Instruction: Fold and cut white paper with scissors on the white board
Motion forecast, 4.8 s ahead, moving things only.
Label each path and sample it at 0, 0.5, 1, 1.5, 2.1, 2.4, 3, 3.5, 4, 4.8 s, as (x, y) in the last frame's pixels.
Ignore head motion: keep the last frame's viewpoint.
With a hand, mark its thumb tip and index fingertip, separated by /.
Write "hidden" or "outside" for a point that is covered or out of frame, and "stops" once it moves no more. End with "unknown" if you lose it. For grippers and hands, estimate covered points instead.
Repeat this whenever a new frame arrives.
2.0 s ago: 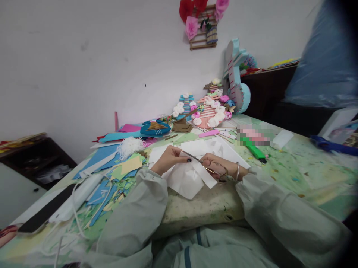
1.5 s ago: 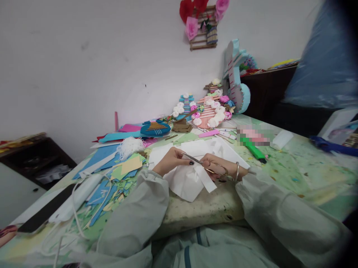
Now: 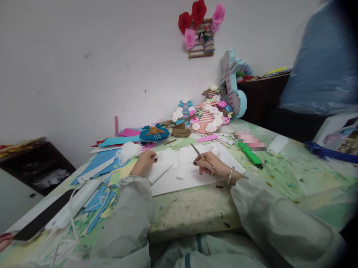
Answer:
gold-handled scissors: (202, 158) (180, 177) (203, 149) (219, 136) (201, 153) (202, 153) (200, 158) (202, 156) (206, 152) (199, 163)
white tissue paper sheet: (162, 167) (160, 161) (156, 156) (154, 164) stops
white tissue paper sheet: (189, 156) (189, 156) (189, 156) (195, 153) (188, 151) (188, 155) (192, 194) (187, 189) (188, 183) (178, 170)
left hand: (156, 159)/(158, 160) (157, 149)/(159, 147) (168, 158)/(168, 145) (185, 160)/(187, 157) (195, 157)/(193, 154) (197, 161)/(193, 154) (185, 155)/(192, 156) (186, 156)/(184, 153) (186, 159)/(187, 153) (178, 147)/(176, 144)
right hand: (195, 164)/(194, 165) (187, 178)/(182, 178) (206, 152)/(201, 152) (220, 141)/(216, 139) (193, 156)/(194, 157) (194, 158)/(199, 160) (195, 169)/(193, 168) (196, 166)/(195, 160) (197, 161)/(196, 157) (202, 153)/(187, 175)

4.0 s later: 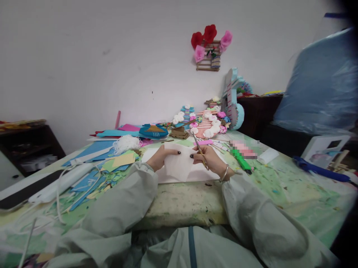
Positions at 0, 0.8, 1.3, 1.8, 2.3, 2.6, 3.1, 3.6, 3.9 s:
gold-handled scissors: (200, 150) (192, 159) stops
white tissue paper sheet: (179, 162) (172, 152) (173, 156) (171, 157) (172, 157) (173, 159) (172, 160) (171, 162) (170, 162)
left hand: (180, 154)/(182, 149) (174, 142)/(173, 140) (177, 149)/(177, 145) (178, 150)/(178, 148) (179, 152)/(178, 150) (181, 154)/(178, 151) (181, 155)/(177, 151) (181, 155)/(178, 151) (181, 154)/(180, 150)
right hand: (190, 157)/(190, 154) (196, 149)/(179, 170) (198, 149)/(182, 169) (197, 154)/(181, 167) (198, 154)/(181, 167) (199, 154)/(182, 168) (201, 152)/(183, 171) (200, 153)/(190, 171) (194, 156)/(190, 172)

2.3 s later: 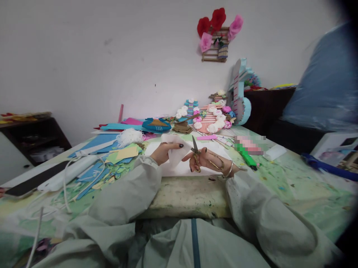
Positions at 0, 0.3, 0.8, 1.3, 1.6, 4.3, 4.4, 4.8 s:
white tissue paper sheet: (177, 150) (178, 151) (178, 152) (178, 154) (178, 154) (178, 159) (178, 158) (180, 161)
right hand: (203, 148)/(184, 161) (204, 148)/(185, 162) (206, 146)/(187, 165) (205, 147)/(193, 165) (198, 151)/(194, 167) (204, 148)/(195, 171) unknown

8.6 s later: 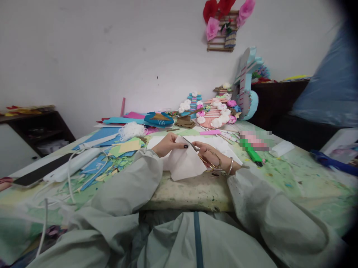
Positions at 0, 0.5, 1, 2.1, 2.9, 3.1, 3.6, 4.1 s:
gold-handled scissors: (199, 150) (199, 151) (199, 152) (224, 133) (196, 142) stops
white tissue paper sheet: (186, 162) (188, 164) (187, 164) (171, 153) (180, 149) stops
left hand: (188, 147)/(188, 147) (189, 150)/(190, 150) (189, 150)/(190, 150) (170, 141)/(170, 141) (179, 134)/(178, 130) (180, 134)/(179, 130) stops

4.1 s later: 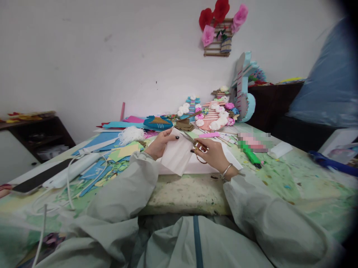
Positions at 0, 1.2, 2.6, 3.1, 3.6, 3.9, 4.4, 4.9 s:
gold-handled scissors: (195, 143) (196, 144) (208, 141) (208, 147) (218, 136) (207, 140) stops
white tissue paper sheet: (177, 154) (177, 155) (163, 146) (158, 145) stops
white tissue paper sheet: hidden hidden (189, 145) (188, 145) (195, 141) (195, 135) (197, 137) (191, 159)
left hand: (179, 138)/(179, 133) (179, 139)/(179, 134) (164, 138)/(163, 136) (184, 143)/(185, 140) (193, 145)/(189, 145) (203, 141)/(200, 140) (205, 144)/(201, 142) (199, 141)/(198, 140)
right hand: (194, 149)/(193, 142) (194, 150)/(194, 143) (208, 146)/(208, 144) (212, 151)/(209, 149) (215, 142)/(217, 140) (201, 145)/(205, 142) (202, 147)/(208, 142) (203, 152)/(205, 146)

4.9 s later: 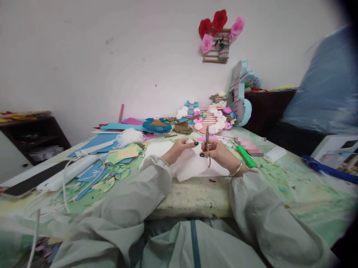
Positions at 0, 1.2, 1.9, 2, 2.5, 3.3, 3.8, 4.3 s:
gold-handled scissors: (208, 145) (206, 146) (202, 153) (201, 153) (203, 151) stops
white tissue paper sheet: (190, 162) (188, 164) (179, 147) (179, 147) (184, 148) (186, 152) stops
left hand: (198, 145)/(196, 143) (196, 152)/(192, 148) (184, 135)/(185, 134) (185, 135)/(186, 135) (185, 134)/(187, 135) (190, 145)/(189, 142) (189, 142)/(188, 141) (190, 147)/(188, 143)
right hand: (201, 155)/(204, 150) (201, 153)/(204, 148) (210, 142)/(194, 162) (208, 141)/(193, 163) (215, 146)/(196, 154) (215, 149)/(197, 149) (215, 145)/(198, 150) (219, 146)/(198, 149)

